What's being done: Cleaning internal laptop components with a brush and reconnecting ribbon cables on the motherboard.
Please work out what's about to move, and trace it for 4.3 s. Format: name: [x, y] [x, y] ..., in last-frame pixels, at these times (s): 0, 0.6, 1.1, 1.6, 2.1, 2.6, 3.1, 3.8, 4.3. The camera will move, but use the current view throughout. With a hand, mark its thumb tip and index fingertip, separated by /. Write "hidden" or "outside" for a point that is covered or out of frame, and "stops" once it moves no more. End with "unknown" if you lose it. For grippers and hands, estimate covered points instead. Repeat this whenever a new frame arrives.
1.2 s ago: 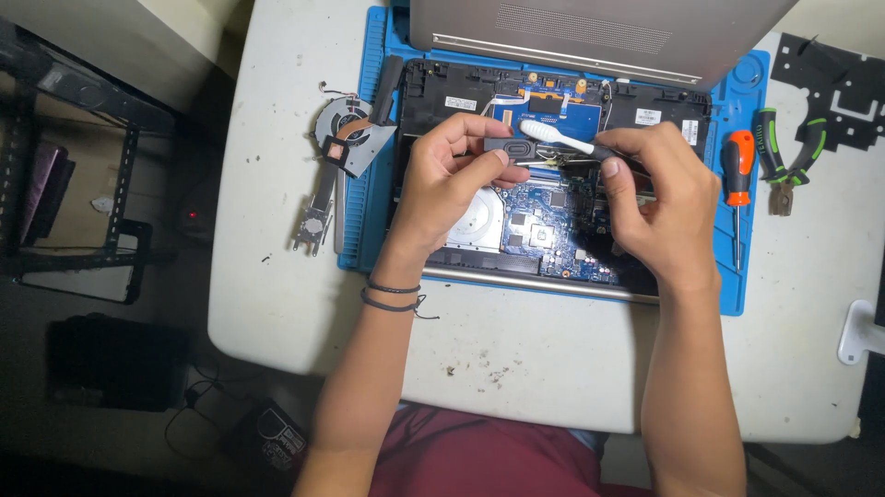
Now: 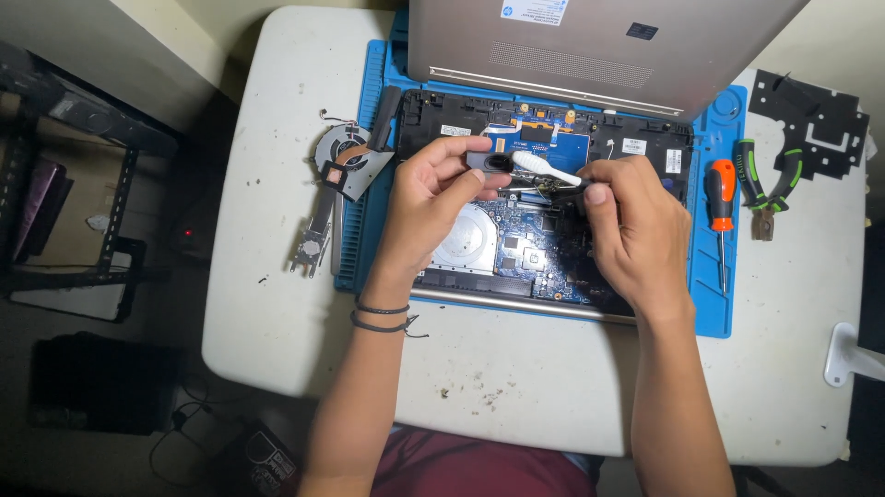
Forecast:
toothbrush with white head and dark handle: [567, 177] [566, 182] [568, 186] [560, 194] [565, 184] [535, 206] [544, 199] [569, 182] [572, 175]
small black laptop speaker: [492, 163] [502, 172] [497, 171] [502, 174] [503, 174] [522, 189] [519, 182] [496, 176] [494, 178]
left hand: [486, 173]/[493, 144] [500, 183]/[509, 157] [492, 179]/[504, 155] [497, 185]/[506, 162] [500, 185]/[510, 156] [522, 215]/[528, 171] [528, 212]/[531, 163] [506, 184]/[509, 163] [503, 183]/[508, 170]
right hand: [597, 179]/[580, 173] [587, 180]/[587, 181] [599, 183]/[598, 197] [589, 187]/[590, 202] [588, 184]/[586, 183] [547, 199]/[534, 183] [548, 191]/[535, 174] [593, 181]/[590, 190] [595, 175]/[598, 187]

